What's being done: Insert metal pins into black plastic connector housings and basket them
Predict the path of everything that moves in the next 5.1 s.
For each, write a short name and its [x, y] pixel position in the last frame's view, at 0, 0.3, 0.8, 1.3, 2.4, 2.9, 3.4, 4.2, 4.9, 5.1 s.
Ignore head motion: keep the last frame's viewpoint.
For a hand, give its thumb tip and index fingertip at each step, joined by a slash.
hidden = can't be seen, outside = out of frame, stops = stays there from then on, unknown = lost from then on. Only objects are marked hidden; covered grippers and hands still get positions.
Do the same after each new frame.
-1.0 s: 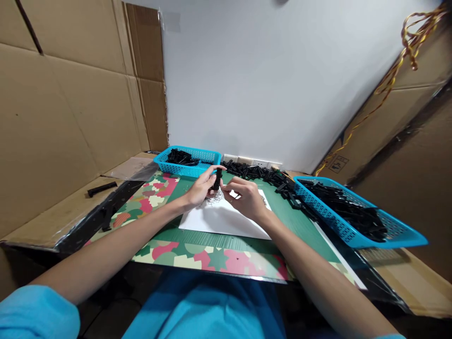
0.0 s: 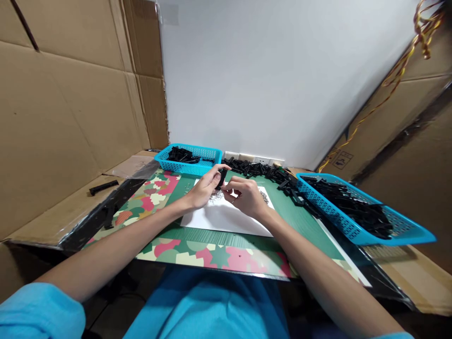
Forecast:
black plastic connector housing: [222, 178] [222, 179] [222, 180] [218, 190] [228, 197] [230, 198] [225, 196] [227, 195] [253, 207] [253, 204]
left hand: [225, 173]/[232, 169] [225, 175]/[231, 171] [227, 175]/[233, 173] [227, 179]/[231, 187] [220, 198]/[223, 195] [224, 200]/[225, 198] [225, 199]/[226, 198] [224, 198]/[223, 202] [224, 191]/[226, 191] [223, 191]/[227, 191]
right hand: [226, 190]/[223, 194] [225, 191]/[223, 196] [222, 193]/[218, 191] [227, 190]/[220, 191] [236, 180]/[230, 184] [236, 174]/[237, 178] [227, 183]/[229, 186] [226, 185]/[229, 189] [236, 184]/[235, 191] [244, 188]/[249, 192]

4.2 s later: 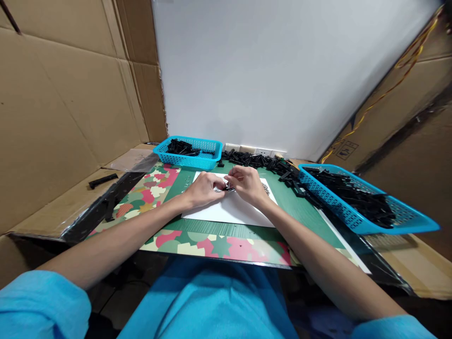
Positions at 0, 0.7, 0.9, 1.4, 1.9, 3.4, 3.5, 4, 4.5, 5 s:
black plastic connector housing: [228, 186] [255, 198] [254, 196] [250, 185] [358, 176] hidden hidden hidden hidden hidden
black plastic connector housing: hidden hidden hidden hidden hidden [190, 147] [191, 145] [203, 145] [204, 161] [213, 165]
left hand: [225, 190]/[224, 193] [225, 183]/[227, 183] [224, 182]/[227, 182] [216, 177]/[220, 177] [207, 168]/[211, 170] [194, 152]/[189, 148] [195, 148]/[189, 145] [208, 143]/[204, 140] [209, 159]/[210, 158] [224, 167]/[219, 169]
right hand: [227, 177]/[230, 180] [237, 176]/[235, 182] [245, 179]/[250, 183] [257, 187]/[263, 191] [356, 182]/[368, 183] [232, 174]/[234, 177] [232, 175]/[234, 176] [229, 181]/[229, 180] [227, 182]/[222, 183] [228, 168]/[227, 168]

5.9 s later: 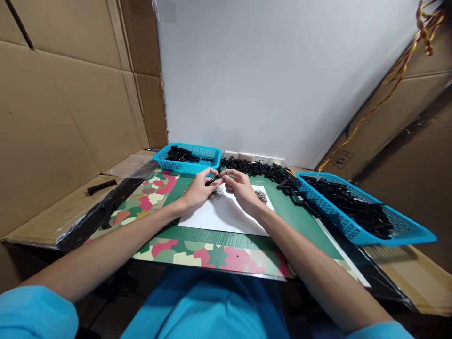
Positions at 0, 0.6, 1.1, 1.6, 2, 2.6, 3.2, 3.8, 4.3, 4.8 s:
left hand: [224, 180]/[221, 178] [208, 185]/[218, 182] [214, 179]/[219, 178] [223, 174]/[220, 178] [215, 166]/[215, 177] [217, 173]/[219, 172] [220, 170]/[226, 172] [223, 180]/[228, 175] [220, 173]/[226, 174] [223, 174]/[227, 178]
right hand: [223, 175]/[223, 176] [225, 178]/[222, 176] [227, 177]/[225, 177] [223, 177]/[225, 183] [230, 173]/[229, 178] [224, 179]/[223, 184] [225, 180]/[221, 182] [224, 186]/[220, 185] [224, 185]/[221, 187] [223, 187]/[224, 193]

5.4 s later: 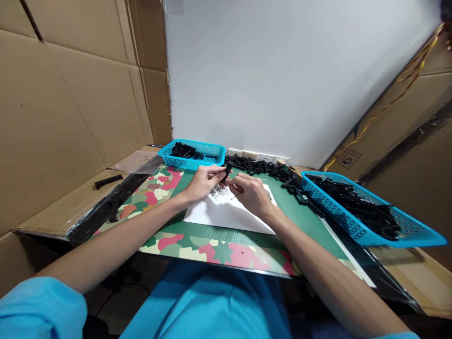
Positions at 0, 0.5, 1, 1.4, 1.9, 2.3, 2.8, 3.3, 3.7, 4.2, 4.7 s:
black plastic connector housing: [227, 173] [227, 174] [227, 180] [218, 186] [219, 179] [220, 179] [222, 180] [224, 181] [224, 181] [225, 180] [230, 183]
left hand: [230, 173]/[234, 173] [231, 176]/[232, 177] [228, 179]/[225, 187] [227, 181]/[231, 183] [227, 170]/[226, 168] [228, 182]/[226, 177] [226, 182]/[228, 178] [226, 184]/[228, 182] [226, 184]/[228, 183] [226, 182]/[228, 180] [227, 186]/[229, 183]
right hand: [232, 183]/[229, 188] [226, 185]/[228, 190] [224, 188]/[223, 188] [225, 187]/[223, 182] [231, 179]/[232, 181] [233, 179]/[234, 180] [233, 177]/[232, 179] [231, 181]/[229, 184] [231, 182]/[231, 186] [233, 183]/[230, 184] [238, 178]/[237, 181]

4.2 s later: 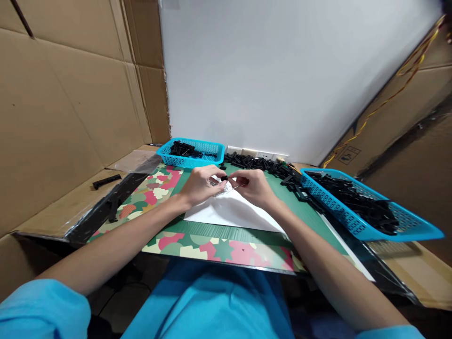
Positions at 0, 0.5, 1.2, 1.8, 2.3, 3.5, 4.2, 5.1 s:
black plastic connector housing: [225, 178] [230, 181] [224, 170] [224, 174] [234, 184] [230, 177] stops
left hand: [226, 180]/[228, 177] [227, 184]/[229, 180] [220, 167]/[215, 165] [221, 170]/[223, 170] [236, 179]/[236, 180] [231, 174]/[235, 173] [230, 172]/[231, 173] [231, 175]/[234, 173]
right hand: [232, 181]/[230, 182] [238, 175]/[237, 179] [236, 195]/[235, 193] [236, 184]/[238, 187] [235, 173]/[237, 178] [235, 175]/[232, 175] [235, 176]/[228, 174] [234, 173]/[234, 174]

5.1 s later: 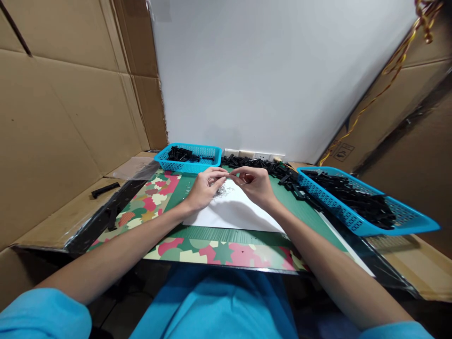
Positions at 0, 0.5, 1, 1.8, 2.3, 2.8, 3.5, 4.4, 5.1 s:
black plastic connector housing: [226, 177] [215, 186] [217, 189] [220, 188] [219, 184] [223, 180] [231, 187] [227, 188] [225, 188]
left hand: [228, 178]/[231, 175] [221, 167]/[219, 172] [225, 169]/[222, 173] [222, 171]/[221, 172] [213, 166]/[214, 169] [221, 168]/[225, 163] [227, 184]/[230, 179] [227, 192]/[228, 187] [222, 190]/[227, 185]
right hand: [230, 176]/[231, 177] [228, 177]/[227, 179] [223, 180]/[224, 182] [221, 180]/[223, 183] [220, 181]/[214, 173] [227, 185]/[221, 173] [234, 195]/[226, 180] [229, 188]/[228, 190] [229, 185]/[229, 188]

